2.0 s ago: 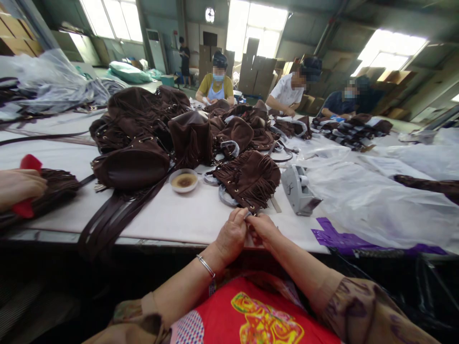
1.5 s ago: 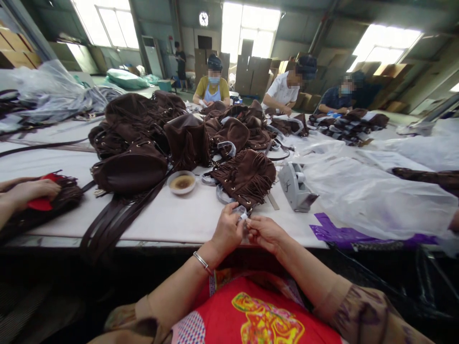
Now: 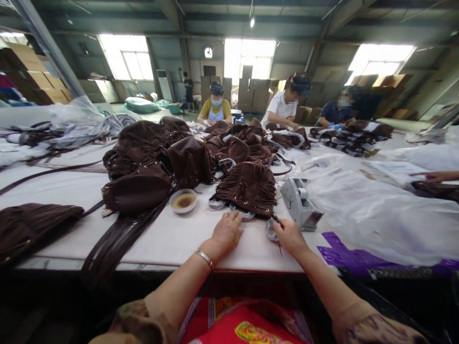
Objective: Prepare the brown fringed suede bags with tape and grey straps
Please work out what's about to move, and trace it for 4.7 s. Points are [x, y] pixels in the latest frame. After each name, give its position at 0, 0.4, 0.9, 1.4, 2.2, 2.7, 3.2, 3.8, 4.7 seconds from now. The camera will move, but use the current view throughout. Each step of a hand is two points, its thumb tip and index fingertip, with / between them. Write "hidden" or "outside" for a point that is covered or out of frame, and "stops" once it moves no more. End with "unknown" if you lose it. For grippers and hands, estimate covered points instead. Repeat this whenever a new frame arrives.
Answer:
short grey-wrapped buckle strap: [273, 230] [284, 228] stops
long grey-wrapped strap: [242, 214] [246, 227] [253, 240] stops
white wrapping paper sheet: hidden hidden hidden hidden hidden hidden hidden [271, 230] [267, 218]
left hand: [240, 230]/[244, 216] [246, 231]/[236, 237] [232, 197]/[240, 206] [248, 208]/[249, 212] [255, 218]/[257, 217] unknown
right hand: [275, 222]/[273, 226] [256, 201]/[256, 191] [239, 214]/[232, 214] [267, 228]/[259, 223] [413, 273]/[425, 292] unknown

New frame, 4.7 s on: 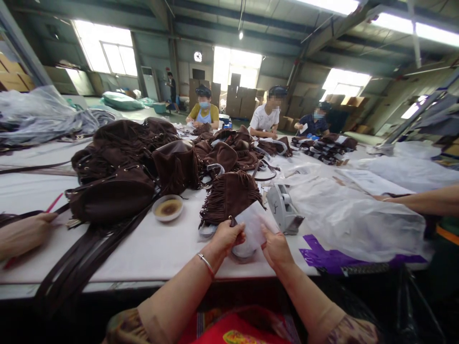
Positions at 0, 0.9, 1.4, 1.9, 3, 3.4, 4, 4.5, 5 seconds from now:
white wrapping paper sheet: [255, 226] [244, 238] [238, 236] [244, 239] [242, 237] [242, 238] [240, 234] [236, 230] [238, 229]
left hand: [248, 223]/[241, 226] [239, 229]/[237, 228] [223, 222]/[226, 227] [240, 227]/[240, 235] [239, 233]/[241, 234] [239, 229]/[240, 234] stops

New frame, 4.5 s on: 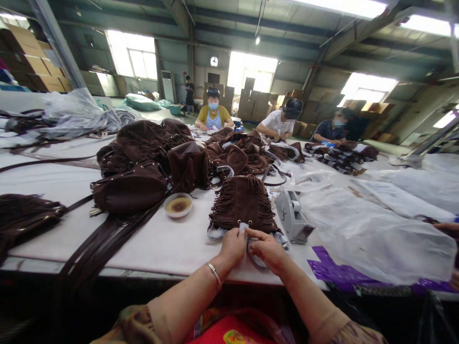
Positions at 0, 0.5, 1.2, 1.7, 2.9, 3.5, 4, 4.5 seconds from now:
piece of clear tape: hidden hidden [309, 231] [277, 238] [244, 231] hidden hidden hidden
left hand: [245, 231]/[247, 237] [244, 229]/[246, 238] [245, 229]/[246, 235] [244, 231]/[246, 239] [244, 233]/[246, 234] [242, 228]/[244, 231] [244, 242]/[246, 248] [247, 248]/[248, 255]
right hand: [253, 246]/[244, 233] [316, 218]/[316, 222] [312, 234]/[311, 238] [280, 241]/[281, 246] [248, 231]/[248, 235] [245, 231]/[249, 237] [245, 229]/[250, 236] [243, 240]/[247, 248]

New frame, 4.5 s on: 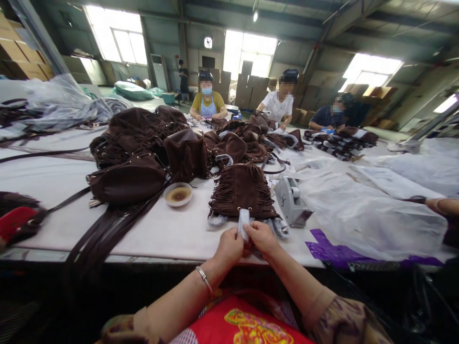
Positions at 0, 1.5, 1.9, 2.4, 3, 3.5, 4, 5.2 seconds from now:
white wrapping paper sheet: [244, 224] [243, 221] [243, 222] [240, 220] [242, 222] [242, 222] [245, 222] [246, 211]
piece of clear tape: hidden hidden [252, 226] [238, 225] [241, 228] hidden hidden hidden
left hand: [247, 232]/[248, 238] [244, 226]/[244, 233] [243, 228]/[244, 237] [240, 230]/[239, 222] [239, 228]/[244, 224] [243, 223]/[244, 226] [245, 239]/[239, 229] [236, 258]/[238, 263]

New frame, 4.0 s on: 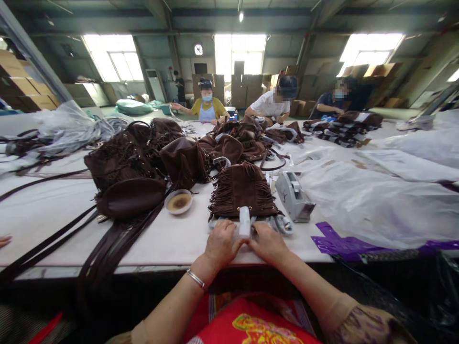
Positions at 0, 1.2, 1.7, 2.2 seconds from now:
long grey-wrapped strap: [267, 226] hidden [312, 267] [290, 272]
white wrapping paper sheet: [245, 223] [246, 208] stops
left hand: [245, 239]/[240, 230] [237, 259]/[240, 265] [206, 228]/[210, 219] [208, 225]/[209, 227]

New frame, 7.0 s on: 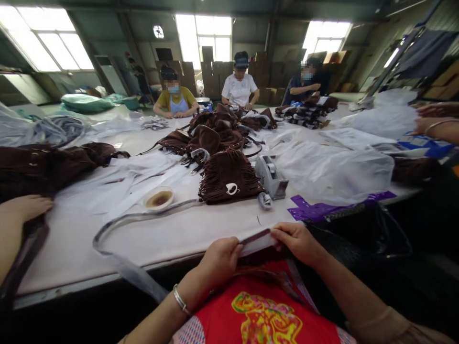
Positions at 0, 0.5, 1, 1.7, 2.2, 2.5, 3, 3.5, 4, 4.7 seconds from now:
long grey-wrapped strap: [129, 272] [127, 262] [128, 261] [174, 273] [162, 239] [116, 268] [97, 290] [95, 286] [97, 281] [103, 279]
left hand: [241, 247]/[238, 258] [244, 241]/[244, 253] [247, 245]/[248, 253] [166, 272]/[154, 286] [172, 217]/[171, 213] [252, 229]/[252, 228] [235, 230]/[238, 232] [232, 231]/[234, 231] [238, 229]/[241, 229] [246, 221]/[243, 225]
right hand: [271, 232]/[276, 244] [257, 222]/[257, 230] [250, 230]/[252, 241] unknown

